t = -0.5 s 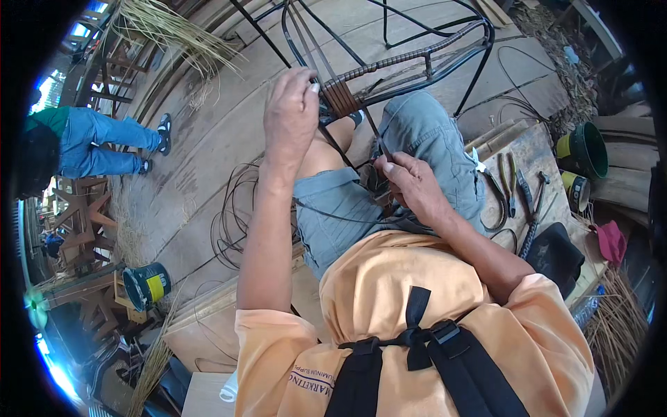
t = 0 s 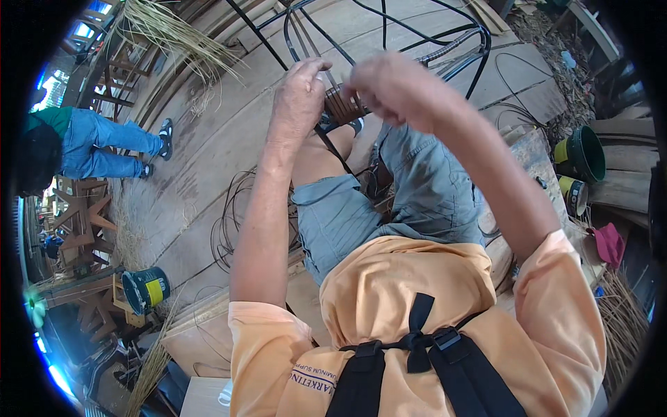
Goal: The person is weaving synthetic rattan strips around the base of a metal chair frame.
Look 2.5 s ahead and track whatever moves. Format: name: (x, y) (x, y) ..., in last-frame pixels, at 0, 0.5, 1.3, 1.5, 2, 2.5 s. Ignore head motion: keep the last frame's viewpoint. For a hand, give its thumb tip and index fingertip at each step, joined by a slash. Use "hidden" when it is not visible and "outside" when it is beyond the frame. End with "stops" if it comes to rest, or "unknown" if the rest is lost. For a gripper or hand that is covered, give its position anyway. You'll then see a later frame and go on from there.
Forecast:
brown synthetic rattan strip: (352, 96) (350, 69) (337, 38) (354, 61) (360, 98) (378, 114)
left hand: (315, 77)/(321, 64) (362, 83)/(352, 70) (347, 62)/(345, 63) (345, 55)/(343, 62) (349, 83)/(344, 81) (376, 107)/(376, 97)
right hand: (349, 88)/(351, 105) (345, 35)/(339, 54) (356, 13)/(343, 38) (376, 30)/(372, 43) (363, 122)/(373, 110) (380, 114)/(373, 91)

